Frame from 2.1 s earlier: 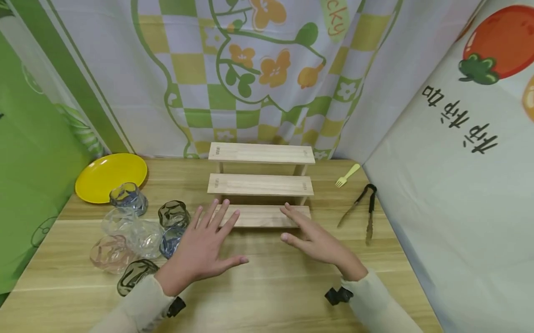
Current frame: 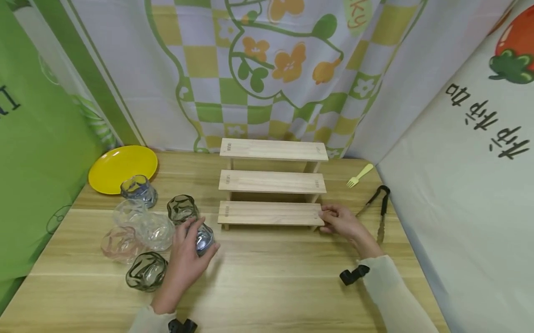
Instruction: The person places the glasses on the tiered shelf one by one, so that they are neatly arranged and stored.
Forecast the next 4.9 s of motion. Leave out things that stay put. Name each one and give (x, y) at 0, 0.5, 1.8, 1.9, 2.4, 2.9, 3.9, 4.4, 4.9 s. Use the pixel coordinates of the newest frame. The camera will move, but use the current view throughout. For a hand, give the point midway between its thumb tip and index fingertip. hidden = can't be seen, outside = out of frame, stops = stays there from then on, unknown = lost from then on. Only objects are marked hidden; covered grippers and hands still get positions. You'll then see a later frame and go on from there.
blue faceted glass: (202, 240) (203, 241) (208, 242) (209, 238) (226, 211) (248, 173) (295, 139) (308, 135) (310, 136)
left hand: (215, 230) (211, 233) (219, 235) (221, 232) (239, 207) (261, 167) (307, 132) (320, 127) (323, 127)

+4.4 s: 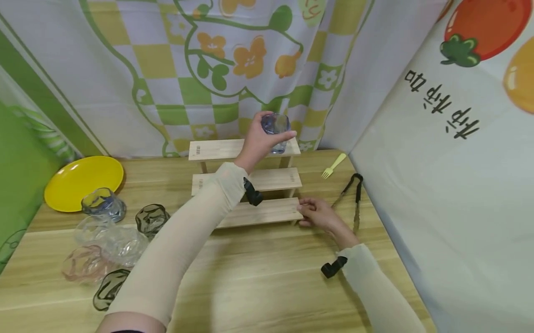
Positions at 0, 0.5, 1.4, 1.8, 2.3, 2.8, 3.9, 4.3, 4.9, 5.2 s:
smoky gray faceted glass: (110, 289) (110, 289) (110, 289) (110, 289) (110, 289) (112, 289) (138, 277) (145, 268) (151, 264) (152, 263)
left hand: (287, 123) (290, 122) (279, 124) (218, 167) (164, 242) (144, 274) (161, 267) (163, 257) stops

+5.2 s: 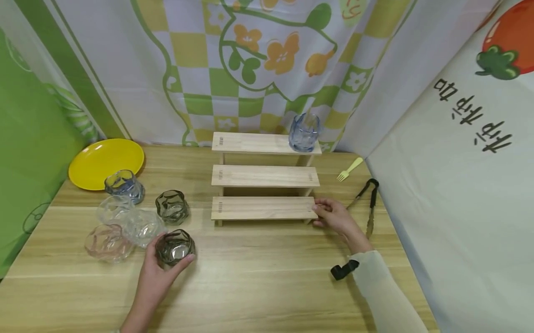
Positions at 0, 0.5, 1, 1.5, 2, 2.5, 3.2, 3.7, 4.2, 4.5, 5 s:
smoky gray faceted glass: (176, 249) (177, 248) (182, 242) (188, 216) (209, 177) (219, 143) (229, 128) stops
left hand: (183, 243) (186, 241) (192, 235) (199, 209) (220, 171) (232, 139) (239, 119) (240, 118) (240, 119) (238, 119) (203, 135)

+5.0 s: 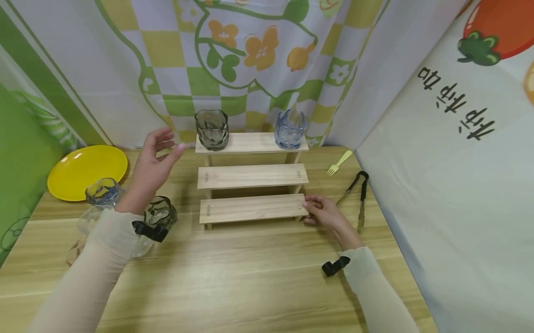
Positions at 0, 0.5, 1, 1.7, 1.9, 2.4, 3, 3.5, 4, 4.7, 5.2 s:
smoky gray faceted glass: (161, 213) (161, 213) (167, 218) (171, 219) (173, 220) (174, 219) (174, 219) (175, 220) (174, 211) (233, 186) (273, 171)
left hand: (184, 137) (178, 199) (186, 210) (179, 204) (178, 205) (183, 211) (183, 213) (185, 213) (185, 204) (245, 179) (285, 164)

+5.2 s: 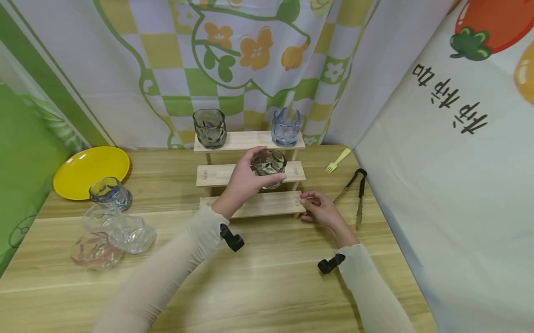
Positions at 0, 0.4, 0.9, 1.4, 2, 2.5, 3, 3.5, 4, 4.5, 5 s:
smoky gray faceted glass: (269, 167) (285, 162) (289, 162) stops
clear faceted glass: (133, 235) (133, 235) (133, 235) (133, 235) (133, 235) (135, 234) (138, 233) (156, 230) (159, 229) stops
left hand: (280, 160) (294, 155) (298, 156) (298, 156) (252, 182) (172, 216) (149, 224) (168, 221) stops

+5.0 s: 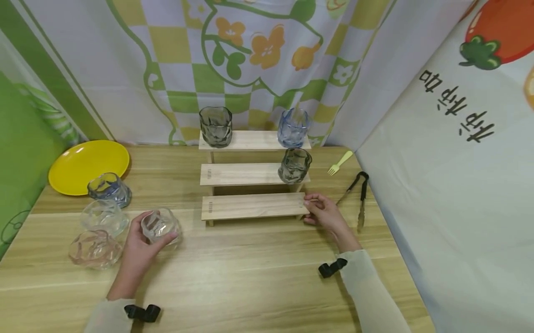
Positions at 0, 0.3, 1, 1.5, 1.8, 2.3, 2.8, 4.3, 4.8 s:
clear faceted glass: (162, 228) (163, 226) (182, 187) (209, 170) (216, 168) stops
pink faceted glass: (94, 250) (94, 250) (94, 250) (94, 250) (94, 250) (94, 250) (94, 250) (120, 242) (144, 235)
left hand: (169, 221) (170, 219) (191, 178) (218, 163) (225, 161) (227, 160) (222, 161) (133, 234) (157, 227)

